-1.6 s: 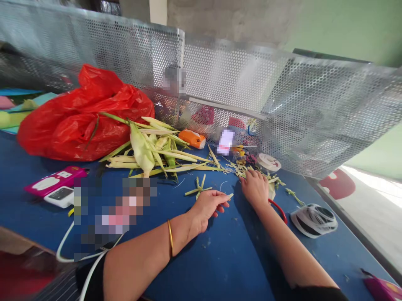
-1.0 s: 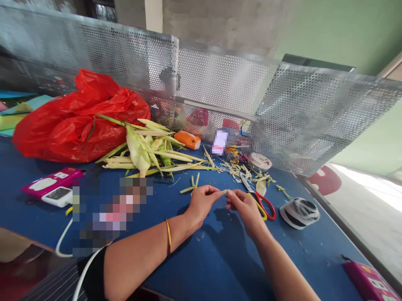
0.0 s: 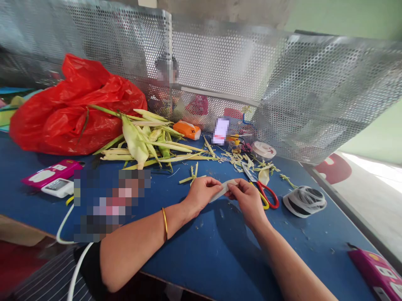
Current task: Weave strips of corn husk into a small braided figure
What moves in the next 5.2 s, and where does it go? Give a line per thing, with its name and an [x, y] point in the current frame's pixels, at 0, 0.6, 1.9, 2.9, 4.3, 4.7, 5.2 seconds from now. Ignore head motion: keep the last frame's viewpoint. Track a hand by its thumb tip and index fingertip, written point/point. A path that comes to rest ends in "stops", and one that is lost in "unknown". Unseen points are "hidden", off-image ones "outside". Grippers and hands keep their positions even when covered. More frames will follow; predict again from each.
pale flat corn husk strip: [223, 189] [227, 195] [218, 175] [222, 173] [221, 172] [227, 174] [226, 176]
left hand: [223, 187]/[223, 189] [230, 201]/[227, 204] [224, 184]/[220, 186] [224, 186]/[224, 186] stops
right hand: [226, 182]/[227, 187] [233, 178]/[233, 186] [224, 187]/[223, 191] [225, 185]/[230, 182] [224, 186]/[226, 189] [225, 185]/[232, 180] [225, 184]/[231, 182]

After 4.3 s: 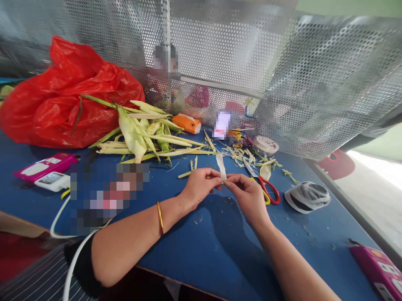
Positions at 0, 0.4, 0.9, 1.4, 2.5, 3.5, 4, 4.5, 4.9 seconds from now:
right hand: [225, 181]/[226, 184] [225, 179]/[232, 175] [226, 179]/[232, 177] [228, 182]/[224, 180] [229, 180]/[230, 181] [228, 181]/[225, 183] [229, 179]/[230, 179] [228, 181]/[227, 178] [230, 181]/[226, 185]

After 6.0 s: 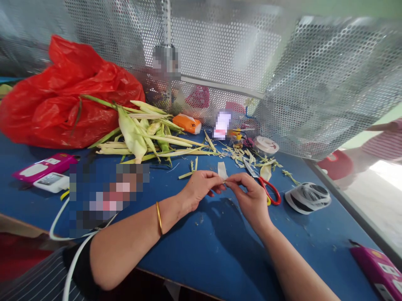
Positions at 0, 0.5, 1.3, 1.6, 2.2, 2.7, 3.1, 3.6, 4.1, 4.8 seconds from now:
pale flat corn husk strip: [222, 171] [223, 177] stops

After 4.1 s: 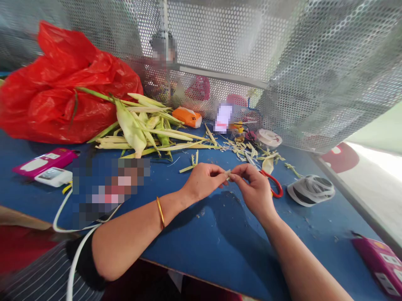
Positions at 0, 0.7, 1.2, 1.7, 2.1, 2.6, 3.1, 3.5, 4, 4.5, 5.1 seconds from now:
red and yellow handled scissors: [268, 178] [268, 178] [268, 178] [268, 178] [268, 178] [268, 178] [257, 174] [282, 174] [277, 248] hidden hidden
right hand: [231, 173]/[232, 175] [231, 175]/[231, 176] [231, 174]/[233, 176] [229, 176]/[228, 175] [229, 176]/[229, 180] [226, 178]/[228, 185] [263, 183]/[264, 177] [274, 180]/[273, 169] [278, 225]/[282, 214] [284, 179]/[281, 185] [249, 192]/[243, 193]

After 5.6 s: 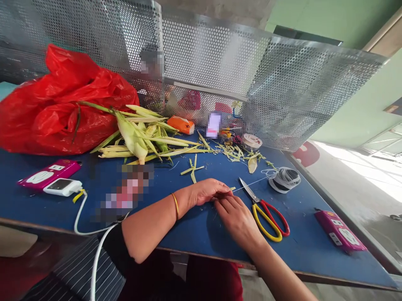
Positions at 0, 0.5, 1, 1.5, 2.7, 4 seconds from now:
red and yellow handled scissors: [261, 207] [259, 207] [282, 212] [270, 200] [270, 204] [268, 198]
small rolled corn husk stick: [232, 189] [223, 177] [222, 177] [221, 176] [219, 178] [222, 171]
piece of thin white string: [248, 185] [236, 179] [236, 178] [233, 179] hidden [227, 181]
left hand: [234, 192]/[232, 195] [223, 179]/[224, 182] [223, 179]/[223, 181] [223, 179]/[222, 181] [216, 178]/[216, 183] [223, 171]/[222, 176]
right hand: [218, 208]/[211, 205] [270, 219]/[264, 201] [280, 212]/[272, 216] [264, 195]/[268, 211] [217, 178]/[216, 181] [263, 202]/[264, 190]

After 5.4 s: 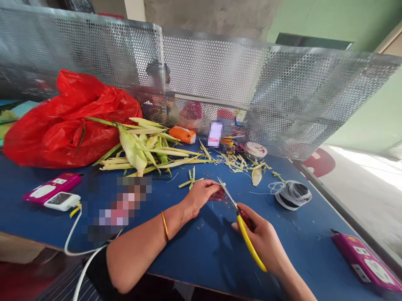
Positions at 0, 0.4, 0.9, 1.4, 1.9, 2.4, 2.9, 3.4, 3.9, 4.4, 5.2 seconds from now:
red and yellow handled scissors: [241, 220] [240, 219] [256, 211] [258, 222] stops
small rolled corn husk stick: [222, 185] [222, 185] [220, 185] [219, 187] [221, 189] [203, 173] [202, 177] [201, 181] hidden hidden hidden
cross-shaped corn husk figure: [192, 181] [192, 181] [192, 181] [192, 181] [192, 181] [192, 181] [192, 181] [194, 183] [218, 188] [222, 188] [218, 185]
piece of thin white string: hidden hidden hidden hidden hidden [204, 182] [218, 183] [224, 193] hidden hidden hidden
left hand: [224, 188]/[225, 191] [222, 187]/[225, 190] [222, 184]/[224, 189] [220, 187]/[220, 189] [223, 188]/[222, 194] [205, 169]/[204, 176] [212, 174]/[210, 180] [198, 183]/[196, 180] [222, 184]/[220, 185] [227, 192]/[226, 186] [222, 185]/[222, 185]
right hand: [232, 223]/[233, 205] [230, 222]/[231, 206] [259, 213]/[260, 206] [217, 186]/[216, 189] [226, 184]/[229, 191] [227, 183]/[229, 188] [224, 185]/[225, 190] [244, 185]/[242, 189] [233, 181]/[231, 183] [226, 185]/[226, 188] [227, 191]/[219, 191]

